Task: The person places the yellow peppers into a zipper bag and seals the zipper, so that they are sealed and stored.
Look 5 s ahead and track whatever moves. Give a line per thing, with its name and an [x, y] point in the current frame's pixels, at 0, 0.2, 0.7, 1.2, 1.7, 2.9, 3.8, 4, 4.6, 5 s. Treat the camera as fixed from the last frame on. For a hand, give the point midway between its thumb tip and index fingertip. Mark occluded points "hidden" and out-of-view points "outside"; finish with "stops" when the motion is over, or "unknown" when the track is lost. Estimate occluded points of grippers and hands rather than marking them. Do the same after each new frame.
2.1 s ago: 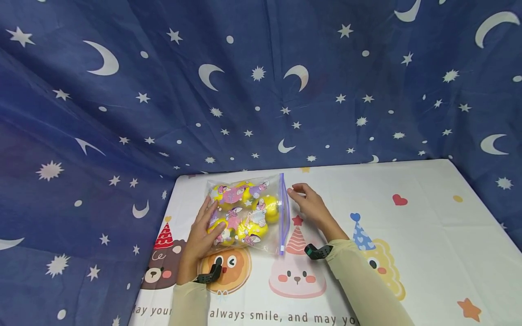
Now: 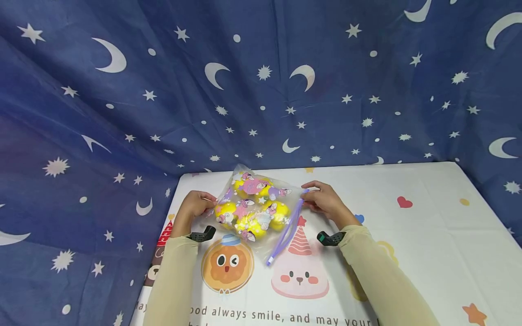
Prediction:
clear zipper bag with yellow peppers: [256, 211] [258, 211] [265, 211] [275, 209] [274, 209] [273, 208] [277, 202] [278, 202] [279, 200] [282, 199]
left hand: [215, 203] [219, 199] [233, 185] [249, 175] [248, 174] [237, 242] [254, 239] [257, 239] [266, 240] [272, 240]
right hand: [300, 191] [304, 197] [313, 213] [315, 223] [315, 227] [315, 225] [320, 210] [321, 208] [314, 218] [292, 241]

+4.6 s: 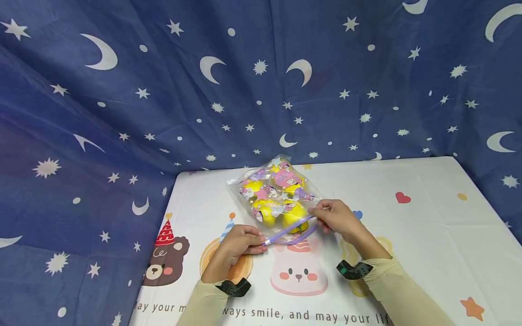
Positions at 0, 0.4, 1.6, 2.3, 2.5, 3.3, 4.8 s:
left hand: [264, 238] [270, 238] [273, 238] [271, 240] [272, 240] [274, 243] [269, 254]
right hand: [312, 216] [291, 239] [285, 242] [286, 241] [285, 241] [285, 244] [298, 241]

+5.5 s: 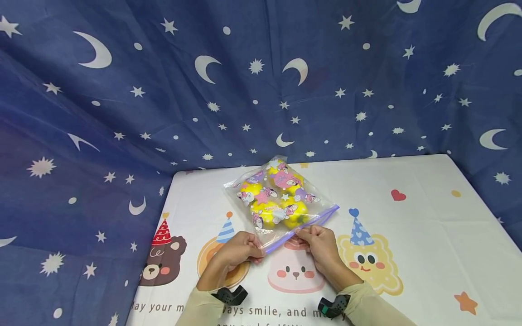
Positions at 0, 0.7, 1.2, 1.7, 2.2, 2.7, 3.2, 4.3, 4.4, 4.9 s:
left hand: [261, 253] [255, 253] [257, 251] [261, 251] [262, 252] [261, 253] [261, 252] [259, 253] [259, 252] [253, 240]
right hand: [302, 236] [316, 228] [316, 227] [319, 226] [318, 227] [316, 225] [320, 227] [321, 220] stops

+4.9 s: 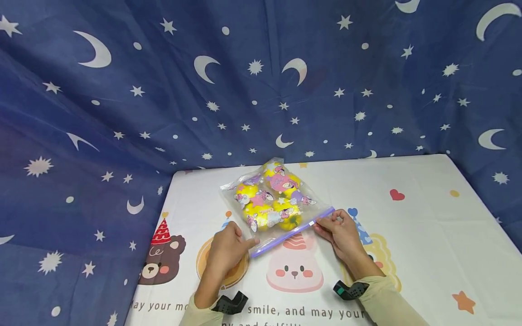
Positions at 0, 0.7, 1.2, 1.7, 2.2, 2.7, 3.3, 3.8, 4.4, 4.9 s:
left hand: [252, 240] [309, 225] [310, 225] [306, 226] [294, 230] [287, 235] [286, 238] [285, 240] [285, 239] [287, 236]
right hand: [324, 219] [320, 218] [320, 218] [321, 218] [309, 227] [318, 224] [332, 217] [334, 216] [333, 216] [328, 214]

